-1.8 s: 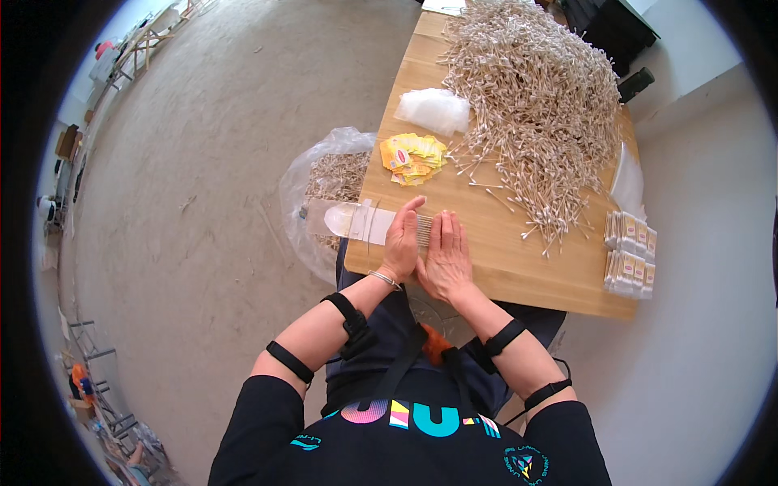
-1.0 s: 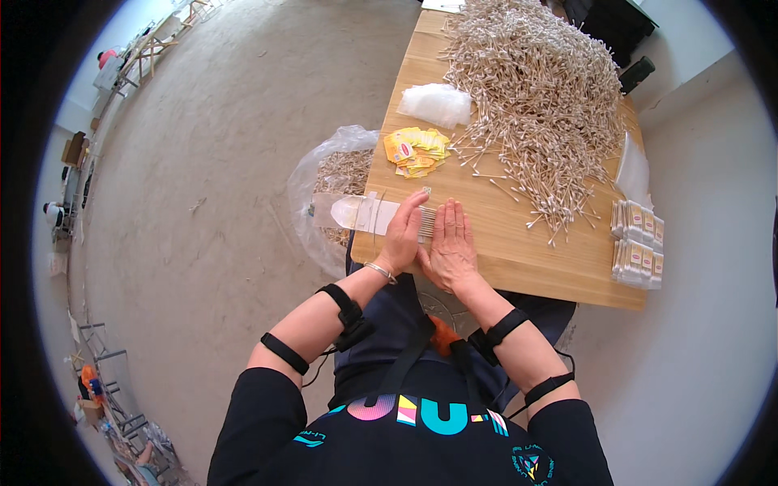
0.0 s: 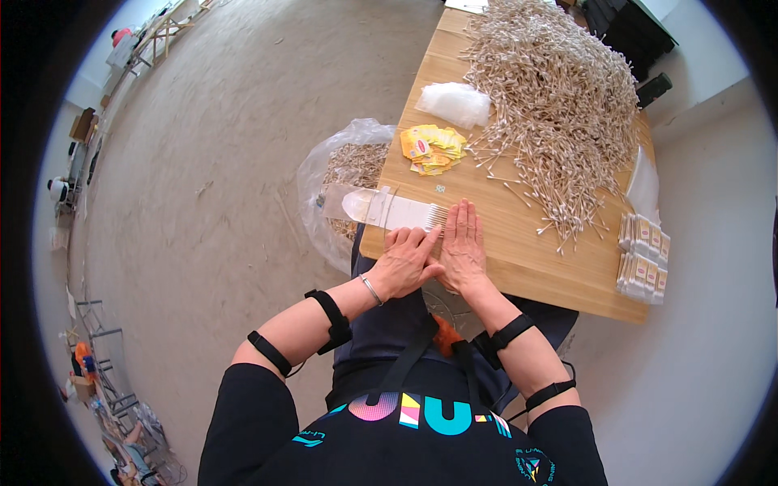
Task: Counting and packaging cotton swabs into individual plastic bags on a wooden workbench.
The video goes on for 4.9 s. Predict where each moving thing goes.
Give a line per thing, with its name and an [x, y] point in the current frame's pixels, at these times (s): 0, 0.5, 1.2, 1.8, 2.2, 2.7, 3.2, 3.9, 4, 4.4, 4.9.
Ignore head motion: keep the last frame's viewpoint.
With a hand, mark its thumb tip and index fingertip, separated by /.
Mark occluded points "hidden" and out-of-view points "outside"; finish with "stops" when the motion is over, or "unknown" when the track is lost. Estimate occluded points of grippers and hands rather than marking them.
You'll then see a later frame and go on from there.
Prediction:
first bunch of cotton swabs: [444, 220] [444, 221] [444, 220] [445, 220] [445, 221] [437, 224] [424, 220] [408, 216] [404, 214] [390, 206] [375, 207]
left hand: [441, 269]/[440, 228] [445, 267]/[440, 223] [448, 256]/[441, 219] [434, 246]/[439, 216] [436, 239]/[439, 206] [428, 216]/[428, 193] [408, 191]/[419, 180] [398, 193]/[404, 179] [394, 204]/[392, 175] [365, 221]/[374, 188] [358, 220]/[364, 179]

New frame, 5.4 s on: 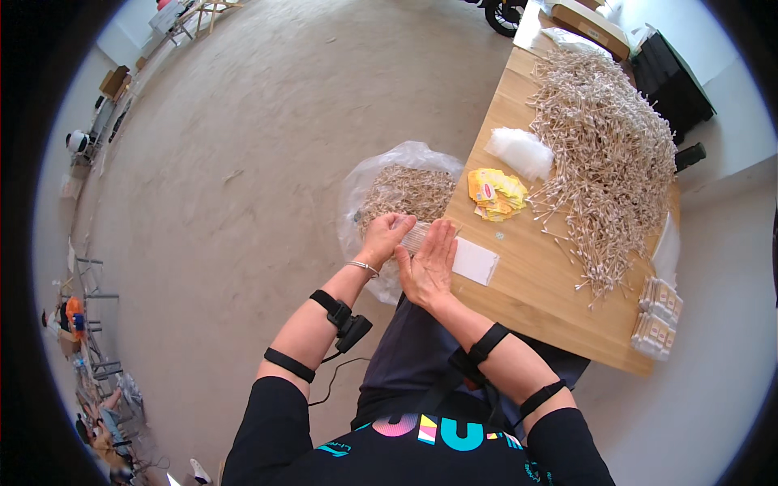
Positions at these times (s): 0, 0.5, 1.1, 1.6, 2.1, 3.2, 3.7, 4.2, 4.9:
first bunch of cotton swabs: [417, 237] [426, 241] [427, 242] [425, 242] [425, 242] [425, 242] [425, 242] [424, 243] [432, 242]
small clear plastic bag: [415, 236] [426, 242] [427, 243] [426, 241] [426, 241] [426, 242] [425, 242] [425, 243] [435, 243]
yellow paper label: hidden [487, 193] [495, 198] [452, 241] [450, 246] [434, 242] [430, 243] [426, 242] hidden
left hand: [413, 217]/[409, 219] [417, 225]/[410, 233] [416, 225]/[409, 232] [419, 223]/[412, 227] [419, 222]/[412, 228] [420, 221]/[412, 227] [420, 221]/[412, 228] [420, 222]/[412, 228] [424, 221]/[419, 198]
right hand: [396, 248]/[440, 221] [481, 199]/[502, 191] [492, 199]/[503, 201] [454, 235]/[458, 245] [458, 241]/[457, 251] [449, 242]/[450, 247] [445, 244]/[443, 246] [443, 250]/[442, 244] [530, 205]/[538, 190]

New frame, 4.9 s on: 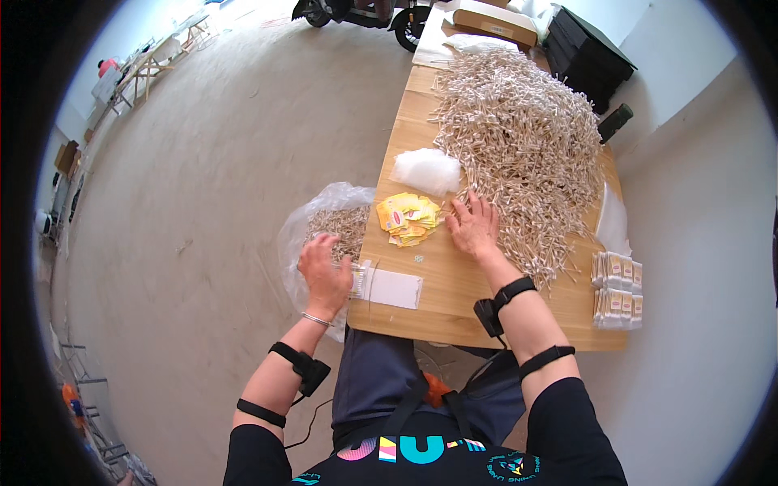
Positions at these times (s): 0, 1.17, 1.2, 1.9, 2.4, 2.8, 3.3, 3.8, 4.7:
left hand: [346, 261]/[336, 240] [434, 287]/[435, 260] [434, 286]/[435, 259] [441, 290]/[445, 279] [442, 292]/[440, 286] [443, 292]/[440, 285] [442, 291]/[439, 285] [436, 281]/[442, 262] [441, 286]/[445, 262]
right hand: [451, 219]/[457, 201] [453, 266]/[453, 259] [452, 273]/[453, 264] [476, 258]/[477, 238] [468, 257]/[469, 236] [456, 242]/[450, 224] [480, 277]/[477, 265] [489, 277]/[496, 274] [450, 279]/[448, 270]

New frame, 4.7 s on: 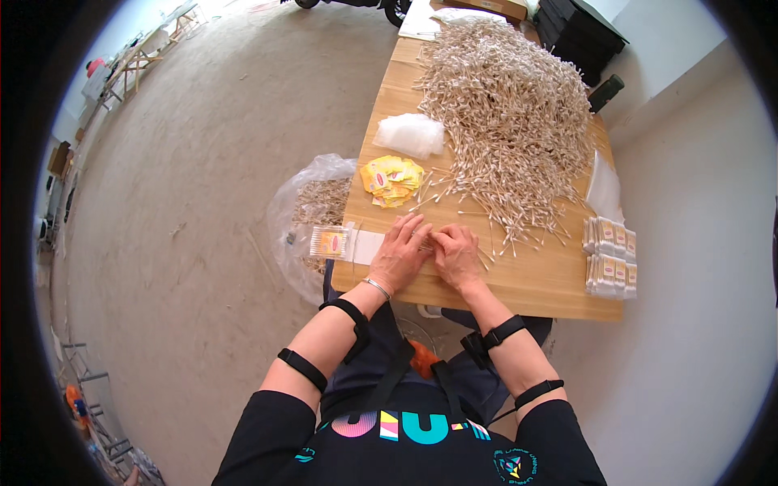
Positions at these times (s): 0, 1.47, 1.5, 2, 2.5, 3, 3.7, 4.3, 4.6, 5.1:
second bunch of cotton swabs: [429, 247] [426, 249] [426, 248] [416, 243] [424, 248] [430, 250] [416, 260] [417, 247] [422, 247] [414, 247]
left hand: [428, 249]/[430, 224] [426, 256]/[430, 238] [426, 256]/[430, 239] [419, 245]/[415, 217] [414, 243]/[417, 221] [425, 252]/[428, 242] [397, 225]/[402, 215] [395, 224]/[400, 213] [396, 228]/[397, 213] [397, 222]/[406, 210]
right hand: [436, 243]/[434, 234] [457, 225]/[461, 210] [466, 223]/[468, 209] [424, 222]/[421, 216] [439, 234]/[439, 232] [477, 232]/[478, 216] [399, 299]/[417, 252] [414, 265]/[431, 224] [439, 245]/[455, 218] [423, 243]/[424, 221]

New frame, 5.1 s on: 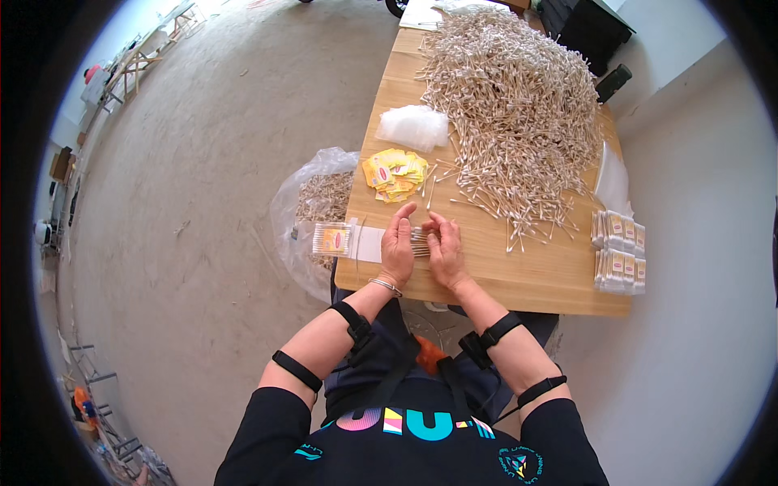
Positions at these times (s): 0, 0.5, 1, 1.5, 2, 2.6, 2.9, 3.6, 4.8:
right hand: [430, 238]/[431, 215] [436, 242]/[447, 214] [411, 274]/[435, 229] [425, 218]/[443, 197] [439, 195]/[446, 194] [447, 231]/[444, 228] [441, 236]/[438, 222] [441, 230]/[443, 212] [423, 244]/[440, 213]

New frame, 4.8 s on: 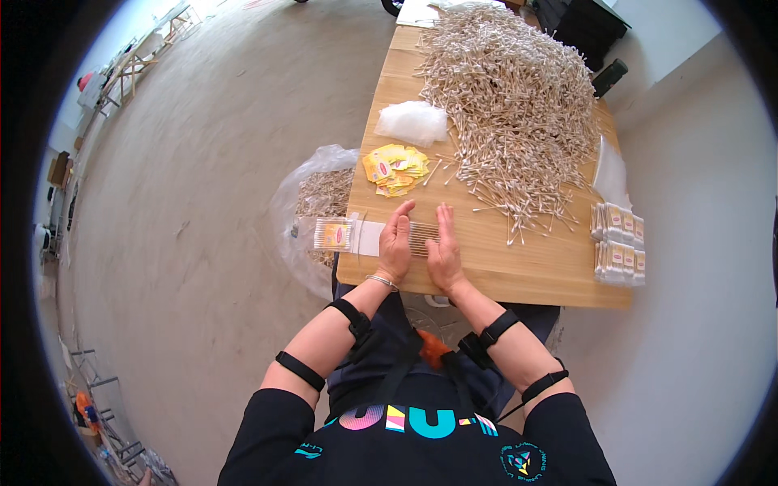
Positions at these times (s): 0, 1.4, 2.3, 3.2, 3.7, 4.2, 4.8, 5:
second bunch of cotton swabs: [423, 238] [420, 240] [402, 241] stops
left hand: [403, 214]/[412, 202] [397, 218]/[408, 208] [380, 211]/[395, 202] [382, 216]/[394, 203] [382, 216]/[395, 204] [382, 218]/[393, 205] [374, 214]/[390, 203] [373, 214]/[390, 203]
right hand: [425, 237]/[441, 206] [409, 262]/[434, 222] [390, 262]/[414, 220] [408, 242]/[423, 202] [393, 263]/[416, 222] [390, 262]/[413, 221] [391, 260]/[411, 217] [404, 245]/[419, 204]

